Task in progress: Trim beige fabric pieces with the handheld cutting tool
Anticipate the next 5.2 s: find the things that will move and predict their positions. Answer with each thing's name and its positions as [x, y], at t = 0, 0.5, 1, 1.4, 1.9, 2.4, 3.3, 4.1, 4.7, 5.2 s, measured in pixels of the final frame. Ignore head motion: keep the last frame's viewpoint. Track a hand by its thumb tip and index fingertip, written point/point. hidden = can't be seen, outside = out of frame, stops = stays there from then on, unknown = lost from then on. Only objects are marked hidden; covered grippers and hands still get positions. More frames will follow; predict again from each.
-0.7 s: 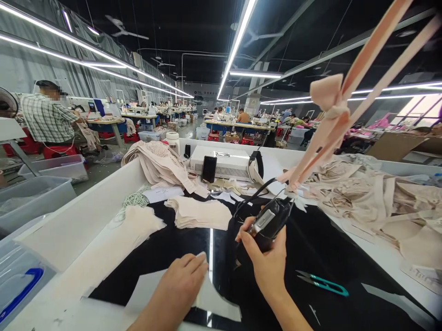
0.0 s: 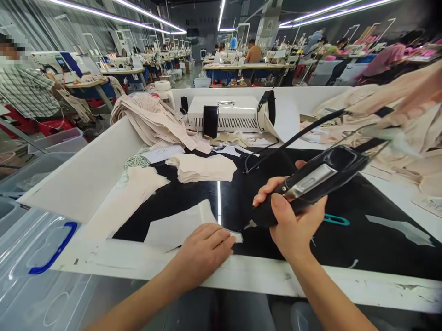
black handheld cutting tool: [309, 185] [321, 196] [317, 195] [315, 194] [312, 194] [319, 195] [322, 201] [323, 203] [299, 189] [293, 189]
left hand: [232, 245]/[235, 240] [239, 236]/[237, 237] [231, 235]/[234, 241] [234, 235]/[235, 244] [237, 235]/[234, 246] [238, 237]/[238, 238] [222, 240]/[223, 246] [217, 242]/[224, 243] [220, 245]/[227, 243] [219, 244]/[228, 243]
right hand: [266, 192]/[294, 168] [272, 206]/[294, 184] [273, 203]/[291, 190] [272, 202]/[289, 192] [267, 201]/[286, 192] [273, 205]/[290, 180] [271, 209]/[295, 183] [269, 210]/[297, 187] [257, 199]/[279, 175] [250, 199]/[273, 178]

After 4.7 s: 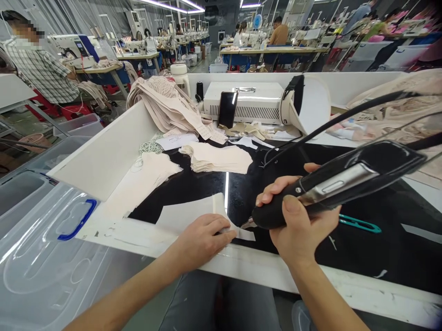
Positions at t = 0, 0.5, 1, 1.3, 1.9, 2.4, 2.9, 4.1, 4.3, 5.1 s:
black handheld cutting tool: [333, 185] [325, 184] [342, 191] [355, 196] [335, 197] [352, 205] [340, 177] [290, 172] [287, 174] [285, 187]
beige fabric piece: [195, 214] [195, 215] [195, 215] [195, 215] [195, 215] [195, 214] [215, 218] [200, 235] [199, 236] [197, 241]
left hand: [229, 235]/[237, 234] [228, 234]/[238, 234] [226, 233]/[237, 234] [225, 234]/[236, 233] [226, 234]/[237, 234] [226, 235]/[236, 234] [211, 227]/[219, 225] [222, 231]/[237, 213] [222, 231]/[236, 213] [222, 233]/[240, 210]
right hand: [280, 192]/[307, 168] [270, 191]/[298, 171] [283, 194]/[314, 173] [286, 201]/[314, 176] [278, 204]/[304, 181] [288, 208]/[317, 184] [291, 180]/[316, 170] [255, 180]/[272, 175] [253, 181]/[268, 179] [249, 192]/[262, 183]

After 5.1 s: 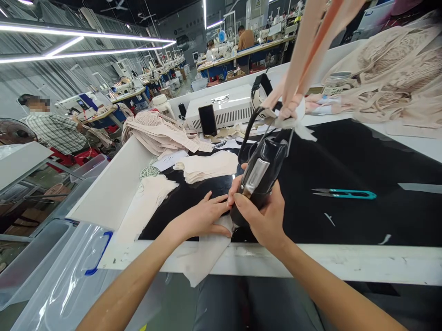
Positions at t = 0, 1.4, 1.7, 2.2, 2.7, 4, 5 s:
black handheld cutting tool: [258, 179] [277, 185] [285, 181] [283, 168] [247, 155] [262, 159] [253, 171]
beige fabric piece: [207, 250] [216, 240] [217, 240] [216, 243] [213, 243] [212, 242] [218, 243]
left hand: [229, 237]/[241, 210] [220, 215]/[229, 214] [220, 219]/[225, 217] [219, 221]/[224, 217] [219, 222]/[225, 217] [218, 222]/[224, 217] [224, 230]/[229, 228]
right hand: [229, 192]/[240, 181] [243, 198]/[257, 176] [251, 196]/[265, 175] [242, 184]/[259, 164] [219, 169]/[235, 154] [228, 174]/[245, 159] [227, 183]/[242, 174]

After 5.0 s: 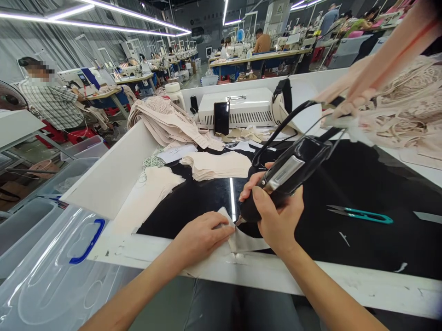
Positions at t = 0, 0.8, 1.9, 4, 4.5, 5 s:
black handheld cutting tool: [284, 178] [357, 198] [308, 183] [353, 150] stops
beige fabric piece: [221, 246] [216, 234] [217, 234] [232, 224] [217, 225] [216, 171]
left hand: [229, 235]/[234, 233] [242, 248]/[247, 244] [241, 247]/[248, 240] [221, 224]/[222, 210] [207, 195]/[211, 208] [200, 149]/[193, 165]
right hand: [248, 186]/[266, 179] [294, 208]/[315, 186] [263, 192]/[282, 176] unknown

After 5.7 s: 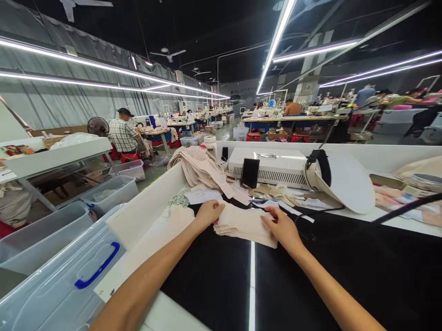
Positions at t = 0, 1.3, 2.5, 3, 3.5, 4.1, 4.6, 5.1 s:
black handheld cutting tool: outside outside outside outside outside outside outside [431, 309]
beige fabric piece: [159, 235] [186, 246] [206, 321] outside [218, 330] [218, 281] [226, 276] [230, 287]
left hand: [228, 208]/[224, 207] [194, 238]/[189, 243] [225, 274]/[212, 282] [239, 304]/[227, 312] [212, 311]/[207, 313] [233, 289]/[239, 285] [239, 304]/[244, 290] [240, 313]/[249, 303]
right hand: [261, 214]/[263, 210] [215, 263]/[211, 262] unknown

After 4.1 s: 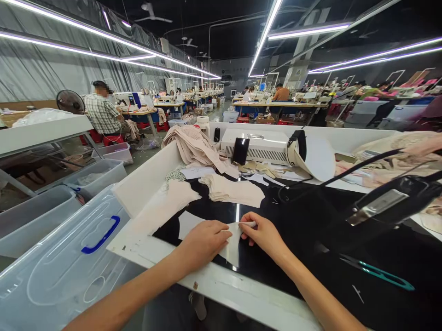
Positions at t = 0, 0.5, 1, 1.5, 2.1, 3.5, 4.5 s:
black handheld cutting tool: [376, 207] [376, 207] [355, 207] [337, 207] [325, 221] [320, 231] [321, 230]
beige fabric piece: [213, 234] [220, 230] [223, 237] stops
left hand: [224, 239]/[229, 236] [229, 248]/[233, 239] [230, 253]/[237, 246] [229, 248]/[238, 245] [229, 253]/[239, 247] [249, 265]/[245, 268] [250, 266]/[246, 268]
right hand: [241, 224]/[242, 226] [284, 237]/[278, 229] unknown

